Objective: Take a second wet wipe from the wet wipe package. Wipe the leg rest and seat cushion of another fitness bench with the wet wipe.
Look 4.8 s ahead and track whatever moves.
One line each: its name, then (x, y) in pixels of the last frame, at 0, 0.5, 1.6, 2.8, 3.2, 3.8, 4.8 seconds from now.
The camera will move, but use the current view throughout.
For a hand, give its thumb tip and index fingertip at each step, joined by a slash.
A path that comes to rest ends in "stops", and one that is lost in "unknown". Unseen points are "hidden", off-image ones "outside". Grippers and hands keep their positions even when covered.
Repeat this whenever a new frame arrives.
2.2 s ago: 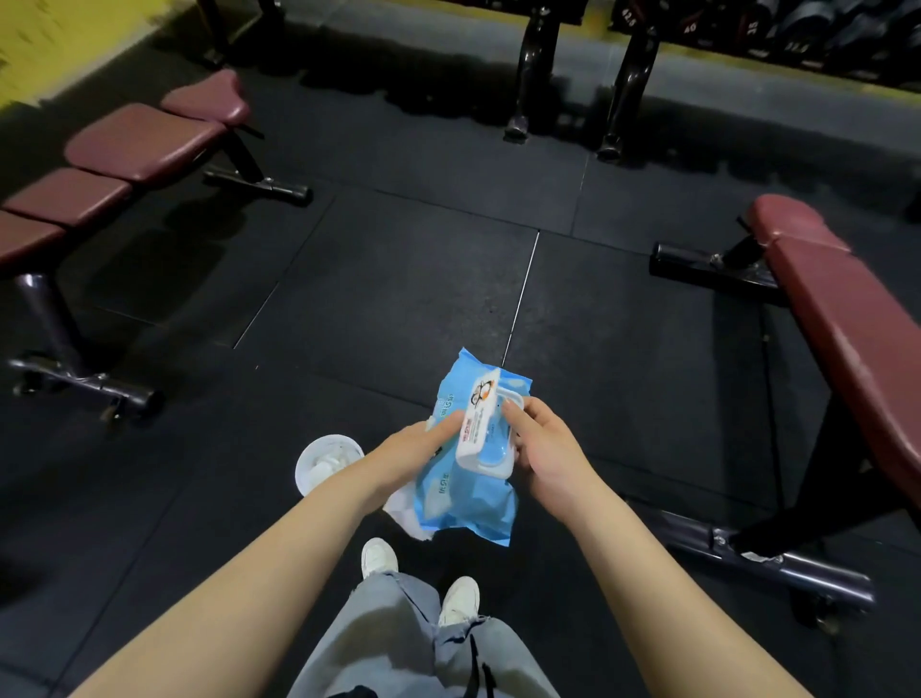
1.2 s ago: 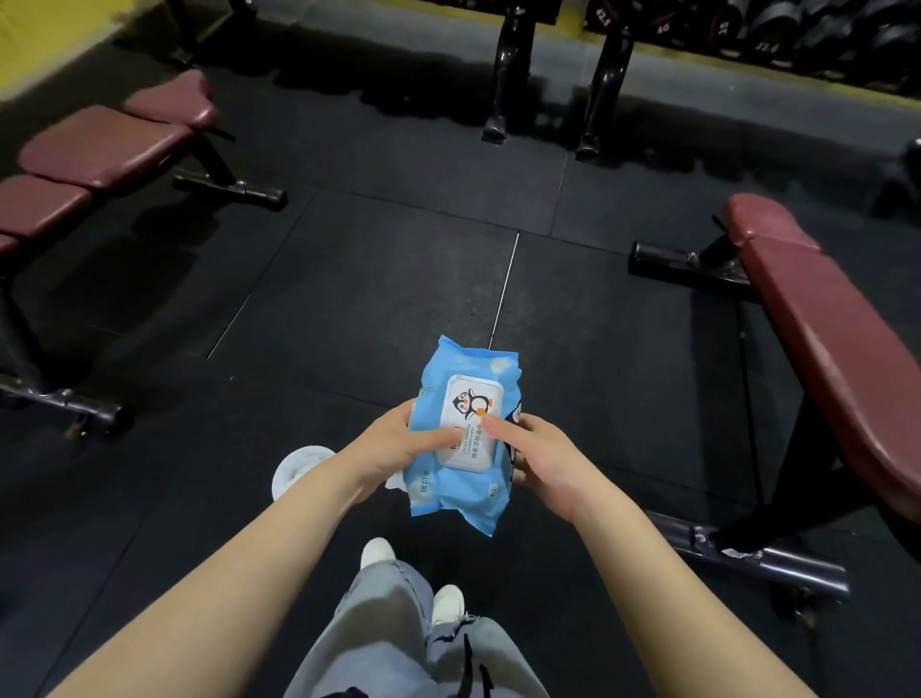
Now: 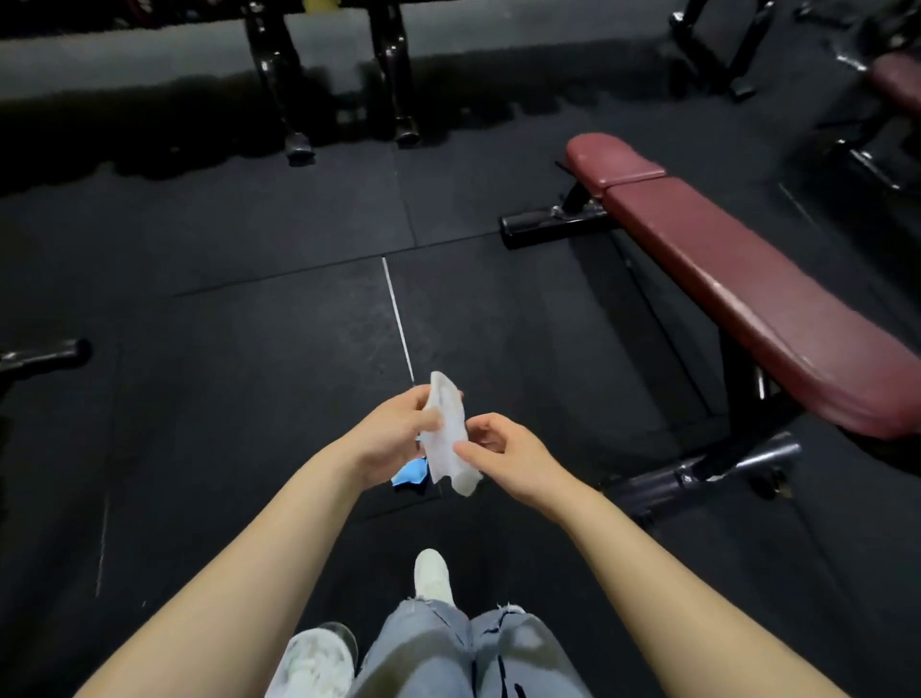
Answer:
white wet wipe: (449, 435) (664, 457) outside outside outside outside outside
left hand: (435, 428)/(458, 404) (657, 430)/(653, 436) outside outside outside outside outside
right hand: (457, 445)/(460, 433) (713, 472)/(703, 477) outside outside outside outside outside

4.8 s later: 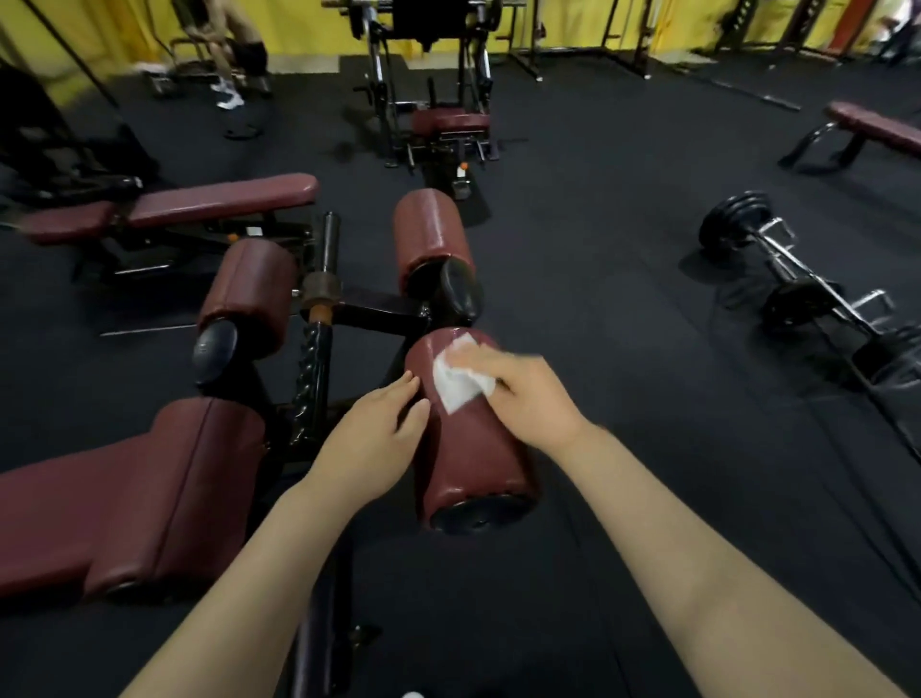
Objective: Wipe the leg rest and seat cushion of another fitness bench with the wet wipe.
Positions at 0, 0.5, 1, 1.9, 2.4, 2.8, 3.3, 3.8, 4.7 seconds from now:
white wet wipe: (460, 374) (462, 360) (456, 360) (440, 424) (470, 493) (469, 432) (461, 432) (468, 420) (455, 377)
left hand: (421, 401)/(415, 369) (422, 410)/(425, 373) (405, 432)/(413, 399) (409, 436)/(419, 406) (430, 434)/(424, 404) (412, 427)/(421, 401) (415, 448)/(406, 403) (437, 432)/(415, 395) (448, 443)/(416, 400)
right hand: (479, 379)/(449, 361) (483, 364)/(447, 352) (487, 355)/(442, 343) (468, 413)/(424, 413) (497, 457)/(451, 467) (501, 435)/(459, 427) (499, 434)/(455, 436) (502, 426)/(457, 421) (491, 382)/(452, 371)

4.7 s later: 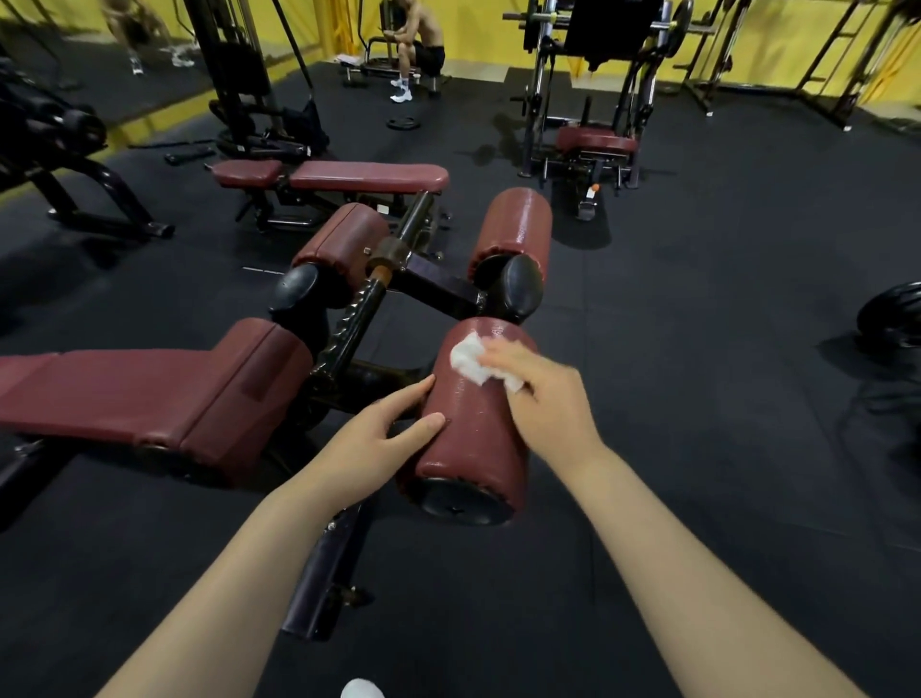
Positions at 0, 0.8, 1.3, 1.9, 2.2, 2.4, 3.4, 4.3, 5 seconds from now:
white wet wipe: (479, 361) (473, 429) (465, 442) (495, 446) (493, 541) (555, 531) (768, 355) (579, 172) (548, 207)
left hand: (445, 416)/(435, 372) (430, 415)/(440, 368) (434, 420)/(436, 393) (429, 416)/(433, 394) (425, 421)/(420, 378) (466, 455)/(466, 394) (702, 324)/(689, 288) (520, 215)/(523, 206) (519, 227)/(527, 212)
right hand: (515, 378)/(478, 355) (511, 429)/(478, 413) (508, 438)/(468, 428) (529, 468)/(498, 439) (534, 536)/(494, 529) (589, 552)/(550, 535) (790, 347)/(800, 372) (593, 169)/(585, 179) (569, 211)/(553, 199)

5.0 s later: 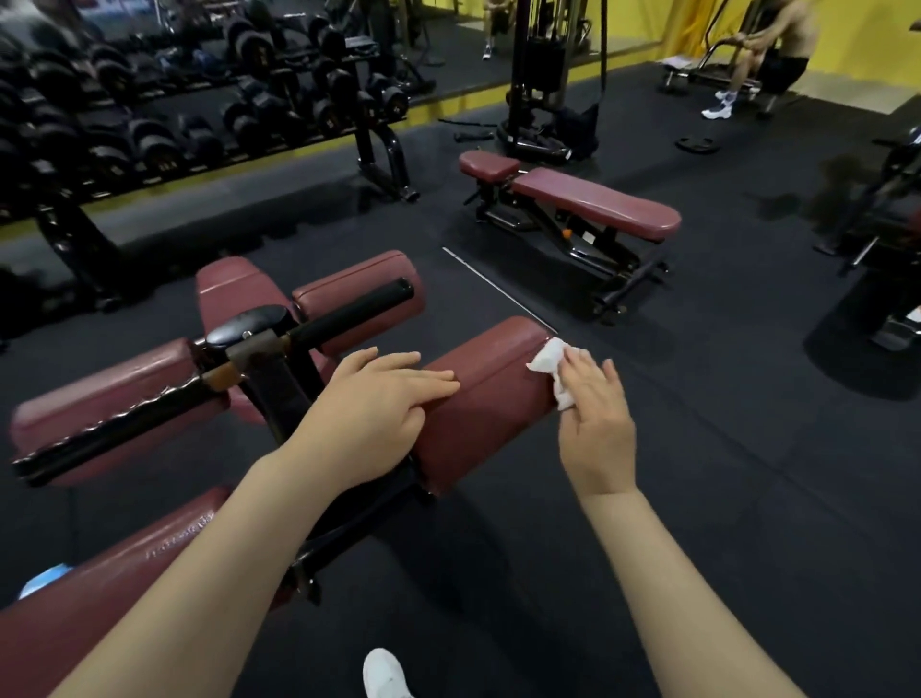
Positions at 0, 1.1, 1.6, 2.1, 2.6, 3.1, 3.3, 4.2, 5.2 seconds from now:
white wet wipe: (554, 368) (458, 372) (418, 397) (519, 342) (543, 353) (399, 430) (540, 346) (466, 368) (477, 377)
left hand: (409, 395)/(463, 373) (373, 378)/(425, 362) (365, 387)/(417, 373) (372, 383)/(415, 380) (384, 370)/(410, 371) (384, 368)/(410, 366) (389, 375)/(415, 379) (387, 372)/(409, 376) (359, 411)/(373, 366)
right hand: (584, 390)/(572, 359) (486, 378)/(457, 355) (472, 399)/(437, 391) (548, 371)/(521, 343) (557, 379)/(534, 353) (443, 443)/(412, 423) (564, 375)/(536, 350) (493, 400)/(467, 371) (490, 353)/(484, 349)

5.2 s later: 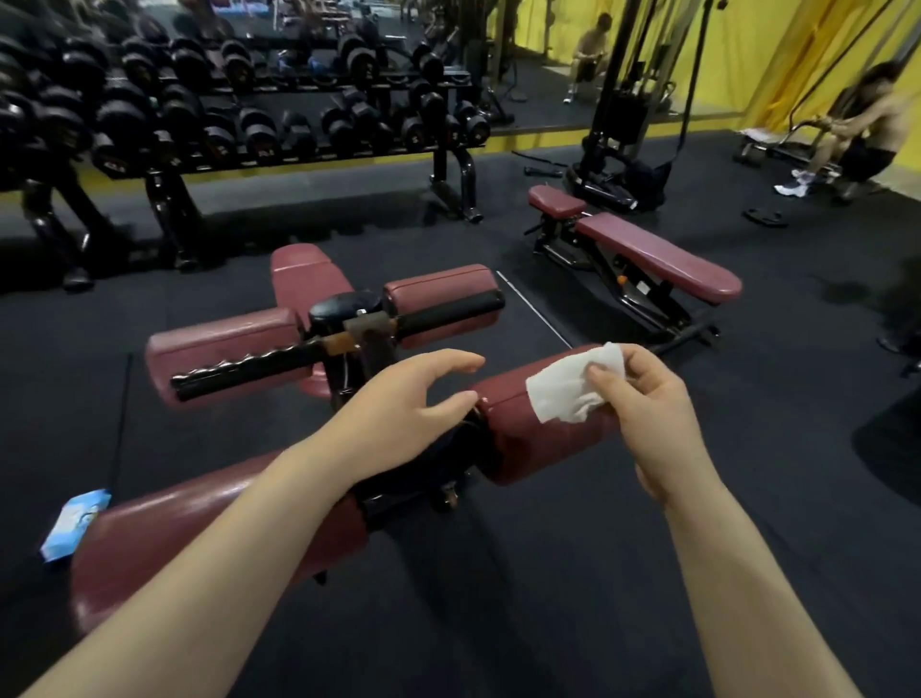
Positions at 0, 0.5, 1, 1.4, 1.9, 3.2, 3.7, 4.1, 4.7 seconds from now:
white wet wipe: (573, 386) (43, 549) outside outside outside (255, 331) (170, 362) (239, 319) (149, 338)
left hand: (472, 393)/(486, 357) (19, 527)/(24, 518) outside outside outside (198, 305)/(202, 304) (225, 318)/(246, 325) (217, 308)/(248, 317) (231, 317)/(261, 320)
right hand: (589, 367)/(585, 362) (61, 503)/(42, 482) outside outside outside (261, 334)/(253, 327) (164, 368)/(159, 361) (236, 329)/(234, 322) (142, 353)/(136, 340)

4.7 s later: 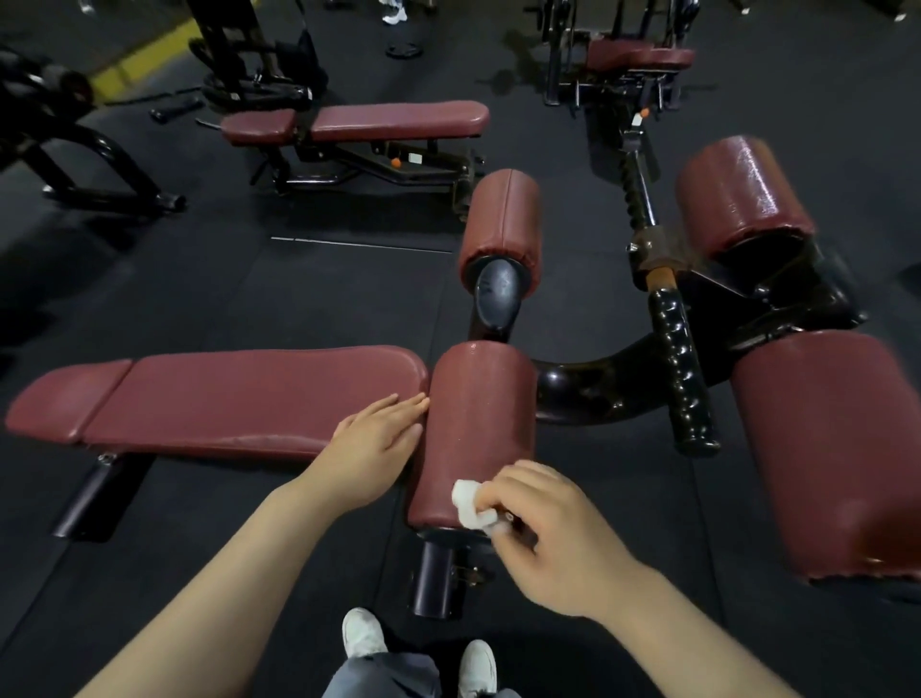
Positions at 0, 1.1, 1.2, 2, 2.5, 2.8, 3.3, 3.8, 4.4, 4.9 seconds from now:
white wet wipe: (473, 505) (494, 371) (504, 343) (495, 379) (494, 388) (487, 523) (490, 504) (470, 381) (447, 573) (277, 473)
left hand: (416, 419)/(429, 393) (410, 423)/(433, 404) (410, 418)/(439, 409) (408, 430)/(420, 436) (407, 426)/(439, 415) (401, 423)/(430, 408) (409, 416)/(420, 420) (403, 432)/(437, 423) (399, 446)/(423, 420) (251, 480)/(267, 476)
right hand: (494, 523)/(477, 521) (514, 381)/(501, 375) (517, 356)/(504, 348) (517, 390)/(502, 381) (515, 397)/(500, 387) (507, 532)/(489, 531) (510, 514)/(496, 510) (491, 393)/(472, 386) (464, 566)/(453, 566) (290, 463)/(280, 451)

